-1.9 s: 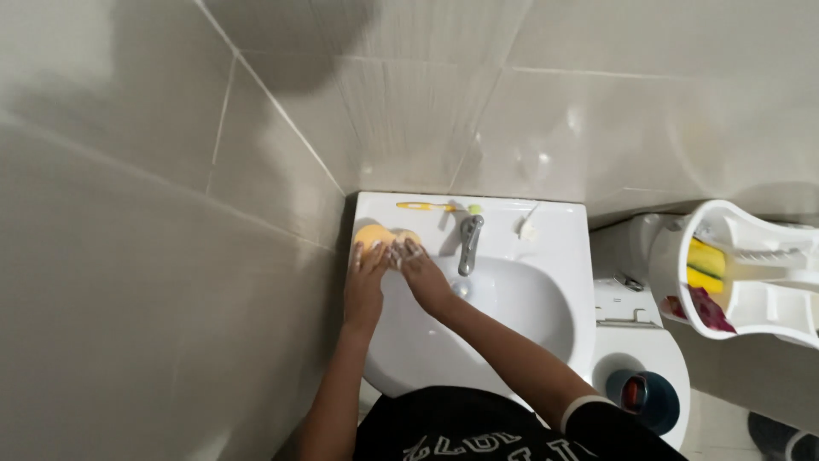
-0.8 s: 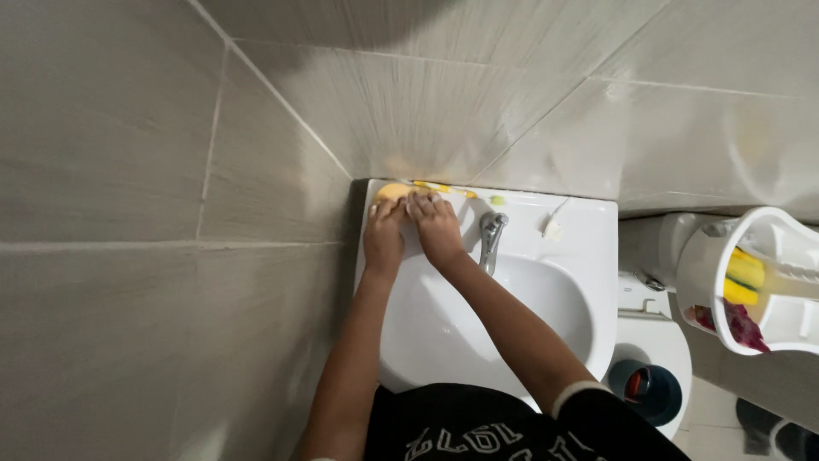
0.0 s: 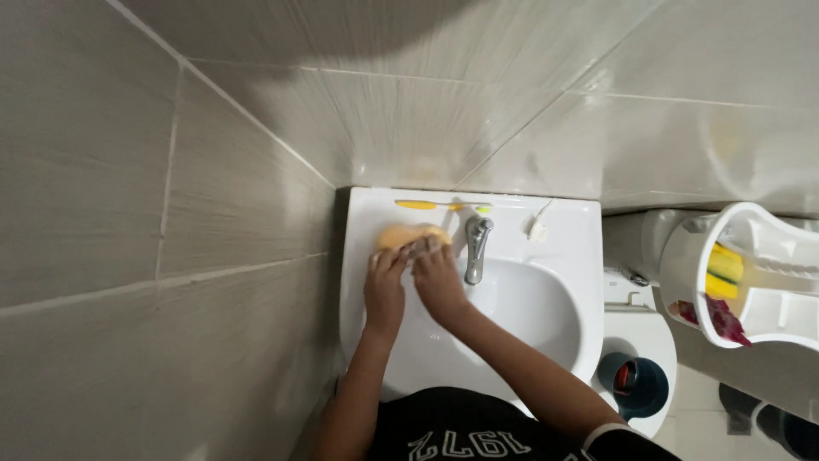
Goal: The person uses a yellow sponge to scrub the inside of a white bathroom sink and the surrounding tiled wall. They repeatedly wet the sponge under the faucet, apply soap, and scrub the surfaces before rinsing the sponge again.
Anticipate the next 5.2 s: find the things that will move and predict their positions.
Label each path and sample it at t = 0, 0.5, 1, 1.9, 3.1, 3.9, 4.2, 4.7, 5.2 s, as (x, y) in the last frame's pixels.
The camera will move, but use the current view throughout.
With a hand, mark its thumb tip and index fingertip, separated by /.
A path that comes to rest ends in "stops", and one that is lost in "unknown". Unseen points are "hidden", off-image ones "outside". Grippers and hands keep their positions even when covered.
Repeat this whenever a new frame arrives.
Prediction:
yellow peanut-shaped sponge: (413, 238) (357, 209) (361, 359) (504, 365) (587, 355) (585, 263) (564, 223) (565, 246) (542, 205)
small white brush: (537, 227) (537, 227) (537, 227) (537, 227) (537, 227) (537, 227) (528, 208) (508, 202) (514, 204)
left hand: (397, 269)/(409, 254) (347, 237)/(359, 219) (361, 386)/(370, 366) (500, 370)/(493, 361) (578, 360)/(577, 335) (564, 285)/(576, 263) (566, 246)/(567, 220) (518, 226)/(522, 210) (532, 219)/(538, 198)
right hand: (412, 268)/(413, 257) (372, 227)/(360, 218) (379, 385)/(373, 372) (523, 371)/(521, 365) (594, 371)/(594, 356) (586, 282)/(581, 260) (563, 241)/(563, 223) (562, 277)/(570, 262) (532, 223)/(529, 202)

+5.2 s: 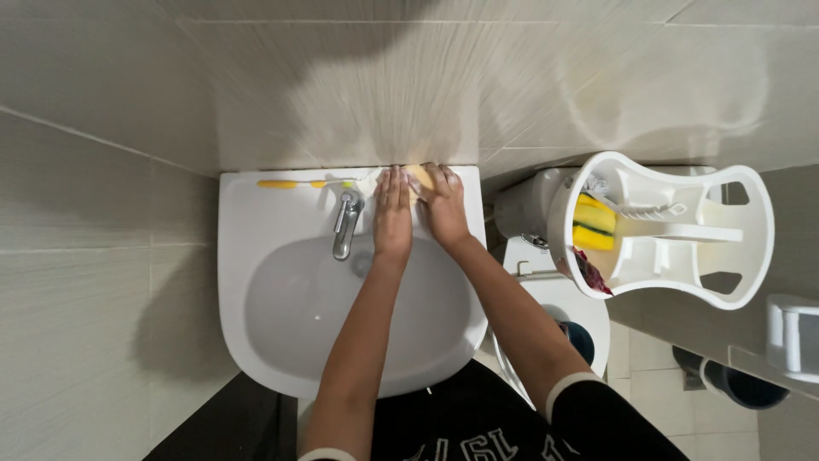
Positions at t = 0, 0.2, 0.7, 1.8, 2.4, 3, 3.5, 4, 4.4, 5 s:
yellow peanut-shaped sponge: (417, 181) (412, 205) (408, 188) (432, 183) (428, 183) (448, 227) (446, 215) (447, 182) (458, 278) (446, 194)
left hand: (404, 196)/(403, 173) (402, 226)/(406, 210) (405, 209)/(398, 184) (423, 198)/(428, 169) (419, 199)/(422, 179) (432, 236)/(442, 227) (434, 226)/(443, 214) (431, 188)/(438, 179) (443, 281)/(452, 273) (428, 214)/(438, 195)
right hand: (418, 200)/(409, 179) (416, 227)/(413, 214) (412, 209)/(406, 192) (450, 194)/(439, 175) (445, 194)/(438, 183) (460, 244)/(459, 232) (472, 228)/(460, 220) (455, 188)/(455, 182) (466, 293)/(463, 281) (464, 204)/(460, 199)

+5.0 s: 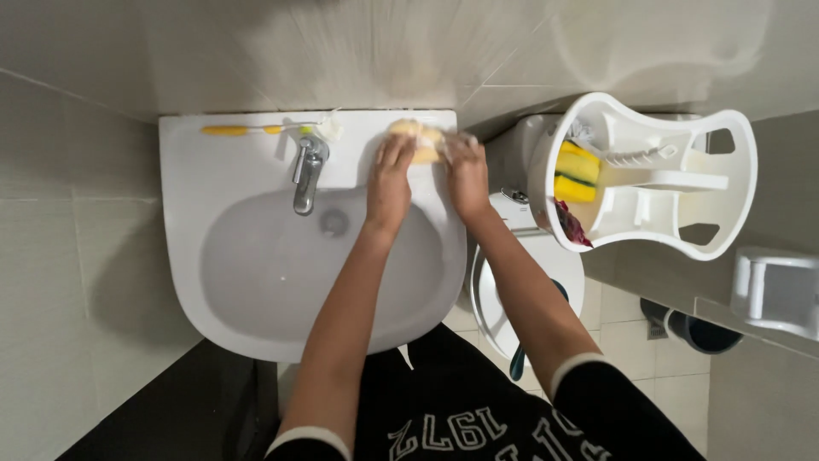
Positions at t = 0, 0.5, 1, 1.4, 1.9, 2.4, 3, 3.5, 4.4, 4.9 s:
yellow peanut-shaped sponge: (422, 142) (413, 291) (382, 224) (336, 311) (328, 274) (327, 228) (319, 274) (313, 271) (253, 271) (252, 272)
left hand: (403, 164)/(414, 143) (404, 300)/(409, 285) (369, 230)/(376, 218) (326, 308)/(324, 307) (319, 276)/(328, 264) (316, 221)/(322, 217) (315, 279)/(317, 266) (317, 256)/(316, 255) (260, 292)/(263, 271) (273, 278)/(274, 271)
right hand: (443, 154)/(437, 148) (422, 296)/(417, 296) (392, 234)/(389, 231) (344, 326)/(351, 312) (344, 271)/(344, 261) (339, 233)/(339, 212) (326, 290)/(328, 265) (301, 271)/(315, 258) (272, 296)/(262, 266) (273, 287)/(268, 253)

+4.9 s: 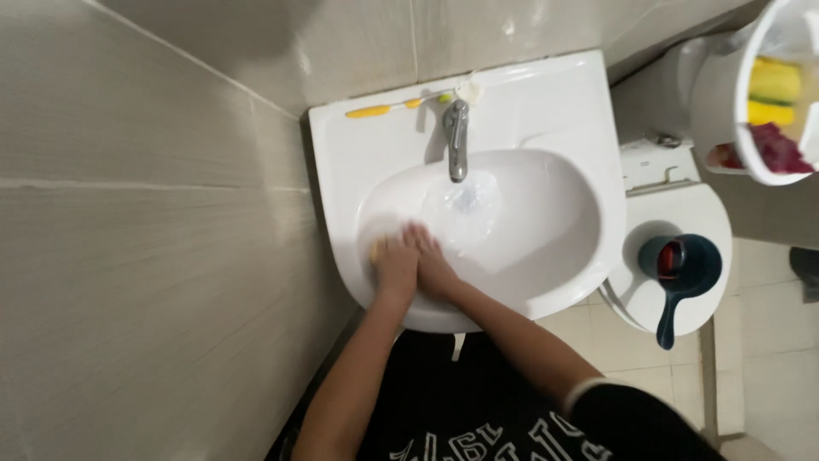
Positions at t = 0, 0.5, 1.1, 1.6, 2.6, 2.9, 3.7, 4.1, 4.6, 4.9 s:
yellow peanut-shaped sponge: (390, 251) (406, 256) (416, 179) (425, 260) (531, 263) (513, 177) (557, 150) (547, 120) (544, 95) (536, 114)
left hand: (411, 255)/(409, 249) (394, 236)/(397, 227) (413, 184)/(409, 191) (415, 257)/(413, 258) (531, 274)/(524, 261) (513, 188)/(511, 181) (556, 159)/(561, 145) (553, 152)/(571, 115) (537, 96)/(545, 77) (522, 145)/(536, 115)
right hand: (410, 264)/(403, 231) (408, 262)/(414, 240) (425, 196)/(421, 183) (426, 276)/(428, 269) (548, 261)/(550, 257) (528, 193)/(521, 181) (573, 159)/(567, 141) (566, 145)/(563, 103) (551, 108)/(553, 68) (557, 128)/(545, 93)

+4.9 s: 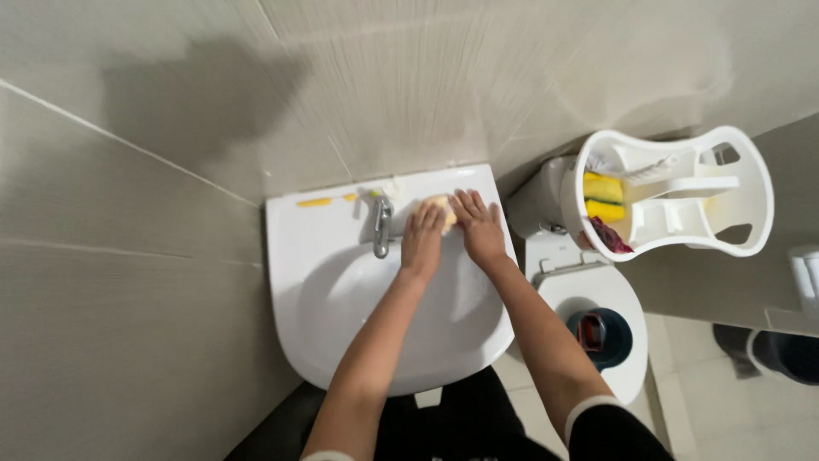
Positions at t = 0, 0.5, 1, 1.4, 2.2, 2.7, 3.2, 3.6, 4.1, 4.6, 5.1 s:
yellow peanut-shaped sponge: (443, 213) (459, 216) (459, 216) (459, 216) (459, 216) (459, 216) (459, 216) (459, 216) (434, 241) (387, 288) (382, 290)
yellow toothbrush: (337, 199) (337, 199) (336, 201) (338, 218) (573, 234) (651, 203) (636, 213) stops
small white brush: (390, 188) (403, 192) (390, 186) (397, 186) (622, 234) (644, 228) hidden hidden hidden hidden hidden
left hand: (433, 235)/(442, 213) (374, 217)/(377, 201) (360, 197)/(363, 186) (351, 206)/(352, 198) (597, 223)/(603, 209) (687, 193)/(690, 178) (643, 211)/(660, 177) (536, 253)/(530, 240) (418, 283)/(403, 273) (377, 266)/(380, 269) (376, 269)/(378, 265)
right hand: (461, 223)/(449, 198) (401, 200)/(411, 189) (388, 198)/(402, 192) (393, 193)/(405, 189) (604, 235)/(611, 233) (647, 228)/(648, 221) (656, 230)/(654, 224) (570, 247)/(573, 236) (446, 256)/(445, 232) (395, 291)/(392, 269) (380, 266)/(386, 269)

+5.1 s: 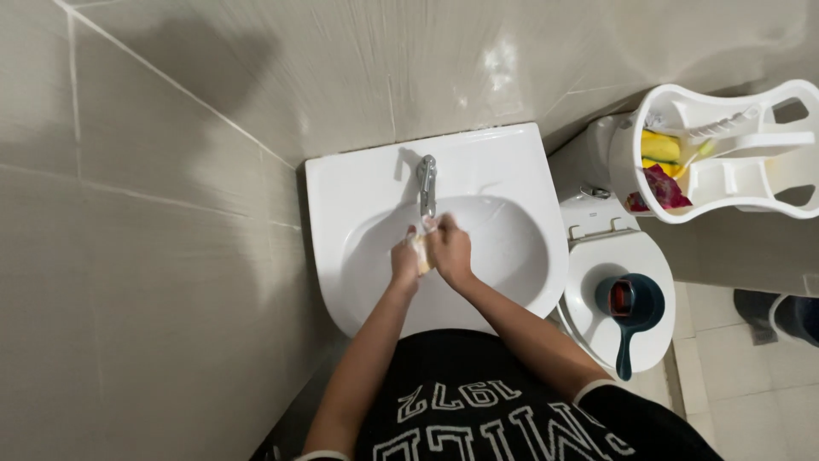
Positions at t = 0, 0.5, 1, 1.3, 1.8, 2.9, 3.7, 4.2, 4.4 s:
yellow peanut-shaped sponge: (421, 251) (429, 237) (424, 250) (418, 241) (429, 251) (414, 241) outside (379, 78) (368, 39)
left hand: (413, 231)/(413, 227) (433, 228)/(417, 215) (418, 240)/(415, 228) (416, 236)/(412, 214) (424, 234)/(423, 229) (392, 222)/(386, 210) (357, 38)/outside (362, 104)/(359, 98) (345, 70)/(341, 72)
right hand: (427, 225)/(431, 229) (439, 179)/(435, 157) (409, 225)/(409, 219) (423, 240)/(425, 224) (425, 235)/(429, 235) (423, 193)/(404, 244) (372, 7)/outside (390, 109)/(372, 103) (376, 66)/(357, 62)

